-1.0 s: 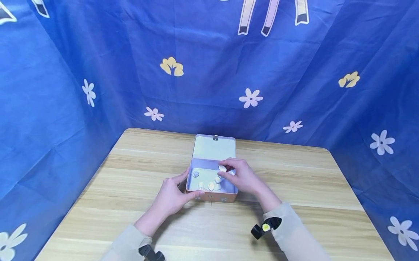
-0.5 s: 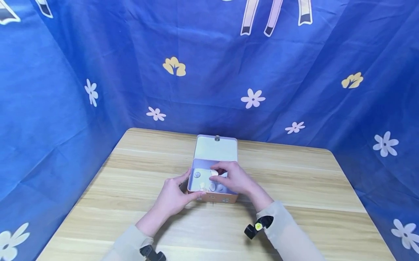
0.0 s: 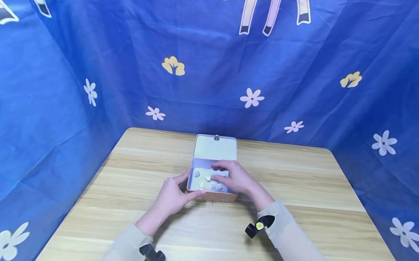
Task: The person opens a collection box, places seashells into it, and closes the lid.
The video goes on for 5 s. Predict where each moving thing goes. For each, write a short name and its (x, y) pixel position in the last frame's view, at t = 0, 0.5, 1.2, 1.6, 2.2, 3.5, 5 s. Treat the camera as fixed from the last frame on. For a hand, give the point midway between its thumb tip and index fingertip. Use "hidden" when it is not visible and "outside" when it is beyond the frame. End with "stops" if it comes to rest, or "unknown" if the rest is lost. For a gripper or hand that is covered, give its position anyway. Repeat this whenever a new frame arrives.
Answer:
small white seashell: hidden (274, 203) (274, 203) (275, 202) (275, 201) (263, 178) (227, 168)
right hand: (200, 174) (224, 172) (254, 185) (261, 195) (262, 203) (250, 177) (212, 169)

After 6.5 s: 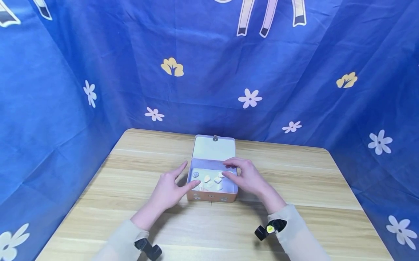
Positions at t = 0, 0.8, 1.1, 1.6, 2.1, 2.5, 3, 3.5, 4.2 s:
left hand: (181, 171) (181, 159) (181, 155) (181, 150) (182, 147) (184, 146) (186, 145) stops
right hand: (211, 170) (226, 159) (227, 157) (228, 156) (224, 155) (224, 155) (224, 154) stops

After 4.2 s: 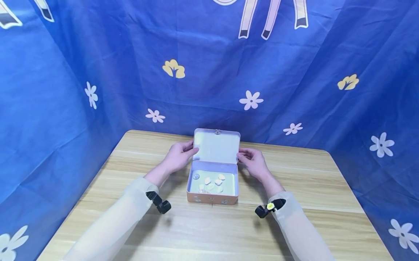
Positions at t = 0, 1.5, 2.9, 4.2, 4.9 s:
pink tin box with hinged lid: (214, 168) (214, 171) (214, 176) (214, 181) (213, 181)
left hand: (186, 144) (185, 145) (187, 151) (185, 160) (183, 162)
right hand: (227, 153) (228, 156) (231, 164) (210, 174) (200, 179)

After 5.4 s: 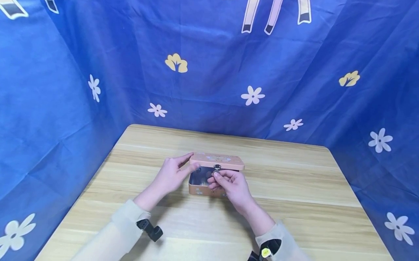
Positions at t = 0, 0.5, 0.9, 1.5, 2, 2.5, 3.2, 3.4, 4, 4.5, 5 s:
left hand: (185, 158) (185, 161) (185, 163) (184, 166) (184, 168) (184, 170) (184, 173) stops
right hand: (201, 176) (201, 181) (201, 184) (200, 187) (200, 190) (199, 193) (199, 197) stops

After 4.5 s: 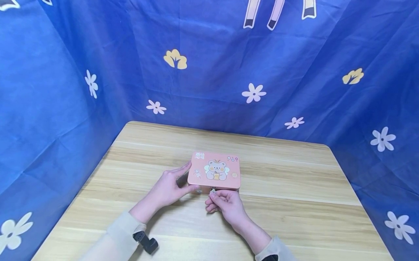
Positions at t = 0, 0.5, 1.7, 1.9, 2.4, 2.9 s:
right hand: (198, 198) (198, 198) (202, 196) (203, 196) (203, 197) (208, 197)

